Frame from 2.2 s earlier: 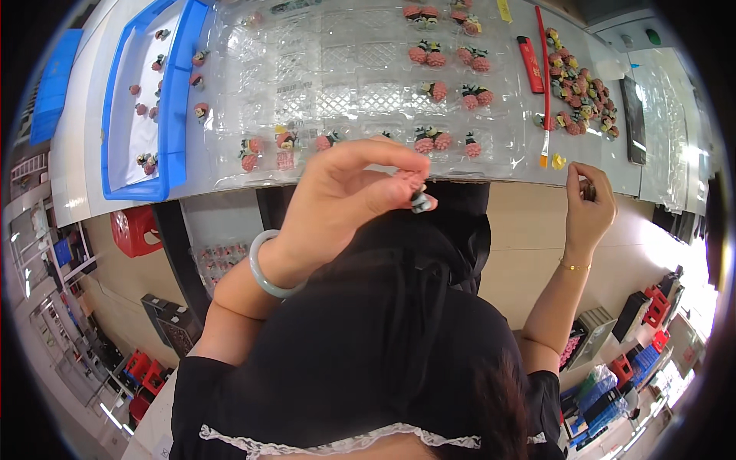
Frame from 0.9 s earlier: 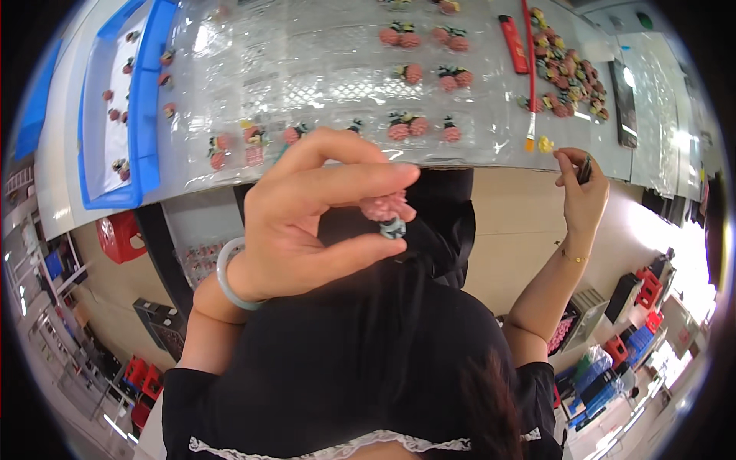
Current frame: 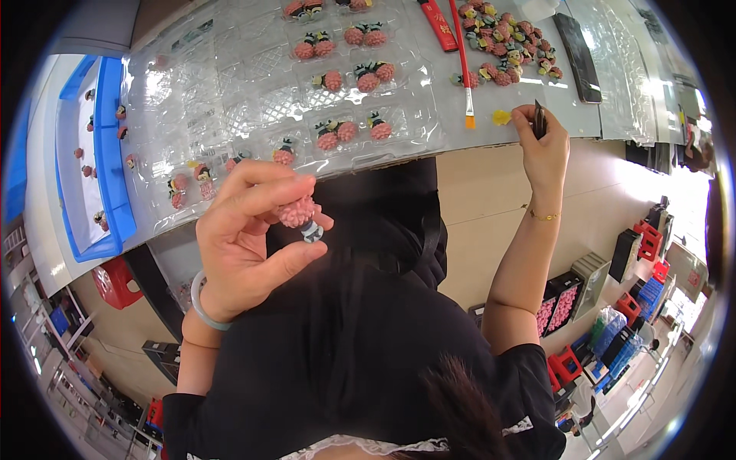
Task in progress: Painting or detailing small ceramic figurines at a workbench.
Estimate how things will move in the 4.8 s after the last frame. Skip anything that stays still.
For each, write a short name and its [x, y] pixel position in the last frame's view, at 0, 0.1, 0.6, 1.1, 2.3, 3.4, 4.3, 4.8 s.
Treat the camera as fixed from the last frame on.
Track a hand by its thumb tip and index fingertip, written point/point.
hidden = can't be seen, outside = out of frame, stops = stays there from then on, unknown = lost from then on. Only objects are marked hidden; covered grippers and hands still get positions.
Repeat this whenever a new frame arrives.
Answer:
pink-haired figurine: [302, 217] [305, 216] [309, 214] [312, 211] [332, 207] [429, 182] [407, 176] [404, 187]
black craft knife: [538, 122] [540, 122] [541, 105] [529, 112] [528, 125] [547, 206] [531, 206] [555, 170]
yellow putty lump: [500, 117] [500, 117] [500, 117] [500, 117] [497, 113] [482, 195] [466, 181] [526, 142]
right hand: [516, 114]/[519, 117] [516, 113]/[518, 118] [520, 95]/[522, 88] [510, 112]/[515, 107] [508, 113]/[509, 113] [493, 195]/[501, 183] [477, 218]/[484, 200] [530, 150]/[530, 152]

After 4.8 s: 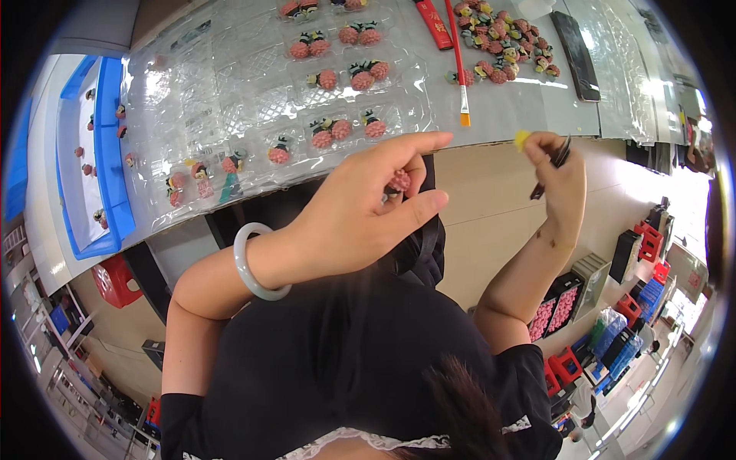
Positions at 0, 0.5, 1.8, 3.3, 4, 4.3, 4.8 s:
pink-haired figurine: [397, 184] [323, 172] [341, 192] [361, 196] [495, 115] [525, 99] hidden
pink-haired figurine: [323, 79] [323, 79] [323, 79] [323, 79] [323, 79] [323, 79] [328, 110]
black craft knife: [552, 168] [569, 128] [416, 199] [427, 199] [430, 201] [559, 119] [554, 102]
yellow putty lump: [522, 139] hidden [540, 129] stops
left hand: [430, 202]/[450, 152] [341, 204]/[372, 126] [353, 218]/[330, 163] [356, 217]/[342, 176] [366, 229]/[371, 188] [280, 143]/[279, 114] [314, 66]/[316, 54]
right hand: [527, 148]/[527, 149] [550, 130]/[556, 133] [356, 190]/[364, 176] [374, 196]/[371, 187] [376, 217]/[381, 201] [534, 100]/[537, 104] [531, 83]/[539, 89]

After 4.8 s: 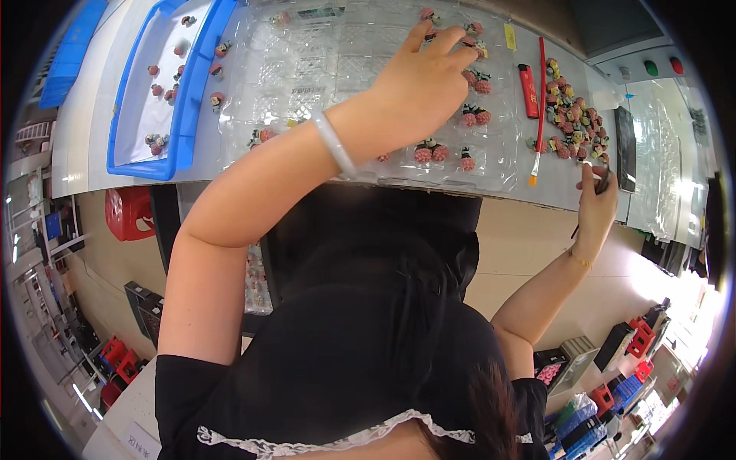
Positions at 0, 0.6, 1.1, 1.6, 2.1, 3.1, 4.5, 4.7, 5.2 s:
pink-haired figurine: [444, 134] [451, 183] [448, 184] [444, 186] [448, 193] [439, 199] [436, 229] stops
black craft knife: [600, 187] [517, 226] [511, 227] [498, 247] [517, 247] [516, 205] [467, 237] stops
left hand: [442, 94]/[447, 85] [440, 212]/[464, 159] [427, 197]/[466, 177] [430, 198]/[460, 155] [427, 217]/[465, 157] [422, 201]/[451, 192] [424, 270]/[450, 209] stops
right hand: [588, 167]/[592, 174] [471, 211]/[483, 197] [450, 206]/[464, 192] [441, 219]/[456, 216] [456, 242]/[473, 231] [501, 206]/[500, 194] [436, 244]/[473, 234] stops

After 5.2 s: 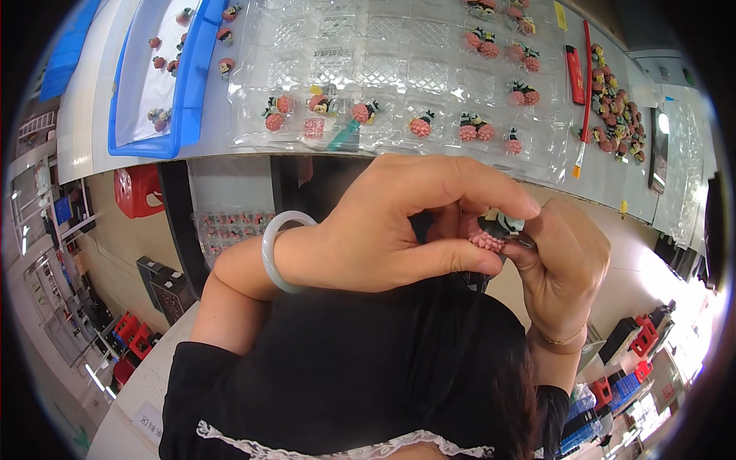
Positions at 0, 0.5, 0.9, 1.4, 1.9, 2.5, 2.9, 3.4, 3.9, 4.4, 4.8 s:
pink-haired figurine: [493, 232] [495, 227] [494, 226] [493, 225] [495, 228] [492, 237] [495, 239] [494, 234] [488, 213] [494, 206] [496, 192]
black craft knife: [522, 239] [527, 236] [526, 234] [525, 234] [529, 236] [525, 244] [524, 247] [523, 244] [602, 142] [598, 135] [619, 209]
red paintbrush: [589, 94] [589, 94] [589, 94] [589, 94] [589, 94] [589, 94] [589, 94] [589, 94] [589, 94] [590, 92] [631, 121]
left hand: [476, 274]/[512, 213] [483, 268]/[519, 207] [485, 268]/[519, 208] [482, 269]/[519, 208] [482, 272]/[519, 210] [483, 286]/[516, 217] [485, 289]/[518, 219] [482, 286]/[517, 209] [490, 257]/[503, 171] [493, 246]/[509, 167] [494, 232]/[508, 165]
right hand: [488, 245]/[526, 240] [490, 241]/[532, 240] [489, 241]/[528, 240] [488, 239]/[528, 238] [488, 242]/[530, 237] [486, 250]/[526, 242] [489, 252]/[530, 247] [486, 251]/[528, 248] [592, 129]/[603, 137] [583, 129]/[597, 124] [632, 162]/[625, 124]

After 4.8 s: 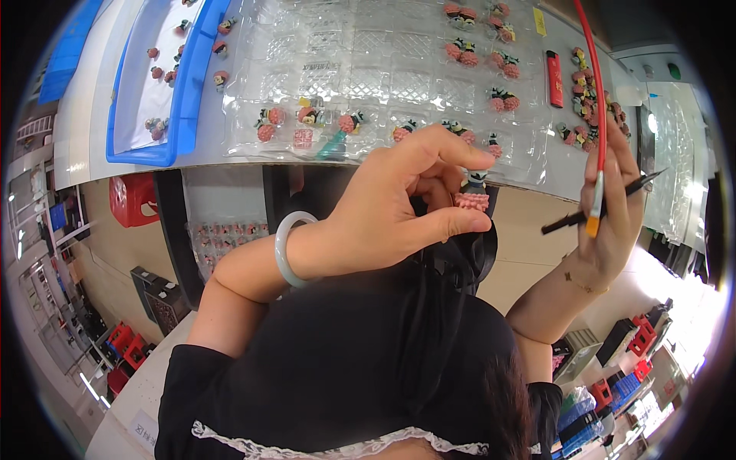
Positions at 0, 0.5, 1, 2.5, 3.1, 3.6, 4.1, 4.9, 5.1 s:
pink-haired figurine: [473, 192] [471, 189] [475, 200] [480, 233] [478, 234] [477, 235] [478, 229] [463, 188] [459, 176]
black craft knife: [600, 205] [569, 228] [577, 233] [509, 239] [506, 237] [505, 242] [515, 232] [550, 216] [547, 222]
red paintbrush: [601, 115] [597, 207] [596, 208] [546, 102] stops
left hand: [472, 230]/[483, 166] [471, 218]/[487, 165] [468, 230]/[485, 173] [468, 276]/[500, 203] [467, 274]/[497, 206] [461, 277]/[493, 207] [469, 286]/[493, 199] [470, 218]/[478, 148] [465, 203]/[469, 137]
right hand: [611, 158]/[604, 122] [555, 188]/[575, 189] [569, 178]/[582, 181] [473, 245]/[506, 234] [470, 246]/[504, 234] [469, 250]/[503, 236] [473, 252]/[509, 223] [510, 220]/[528, 197] [491, 235]/[516, 207]

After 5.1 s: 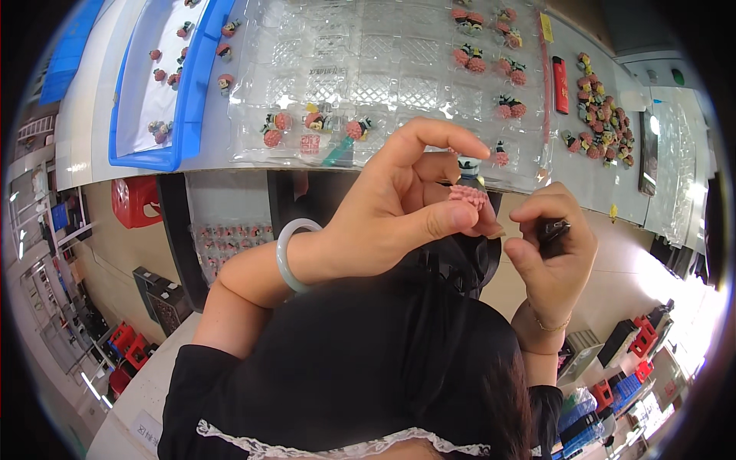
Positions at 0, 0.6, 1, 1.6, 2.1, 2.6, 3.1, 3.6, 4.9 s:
pink-haired figurine: [468, 189] [479, 201] [479, 226] hidden hidden hidden hidden hidden hidden
pink-haired figurine: [475, 145] [475, 145] [475, 145] [475, 145] [495, 161] [518, 183] [478, 213] [474, 207] [476, 217]
black craft knife: [552, 232] [557, 220] [538, 200] [629, 192] [628, 180] [581, 236] [538, 232] [534, 240] [559, 261]
left hand: [474, 215]/[478, 148] [475, 228]/[489, 169] [477, 239]/[507, 208] [440, 180]/[453, 156] [462, 141]/[467, 131] [498, 186]/[511, 168] [469, 247]/[475, 192] [466, 239]/[476, 146] [469, 190]/[495, 195]
right hand: [497, 245]/[522, 217] [503, 222]/[524, 216] [489, 217]/[507, 205] [621, 183]/[624, 184] [613, 157]/[618, 149] [535, 220]/[557, 191] [488, 224]/[501, 204] [494, 203]/[503, 193] [500, 254]/[517, 241]

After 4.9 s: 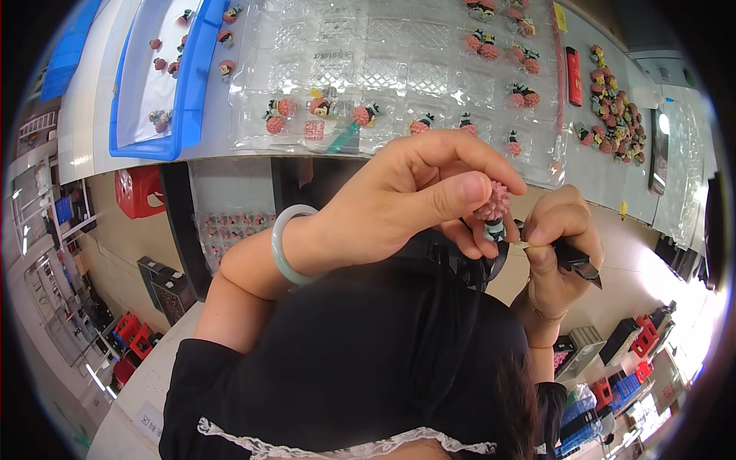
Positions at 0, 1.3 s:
left hand: [486, 180]/[511, 187] [486, 161]/[517, 203]
right hand: [514, 249]/[531, 237] [511, 270]/[550, 222]

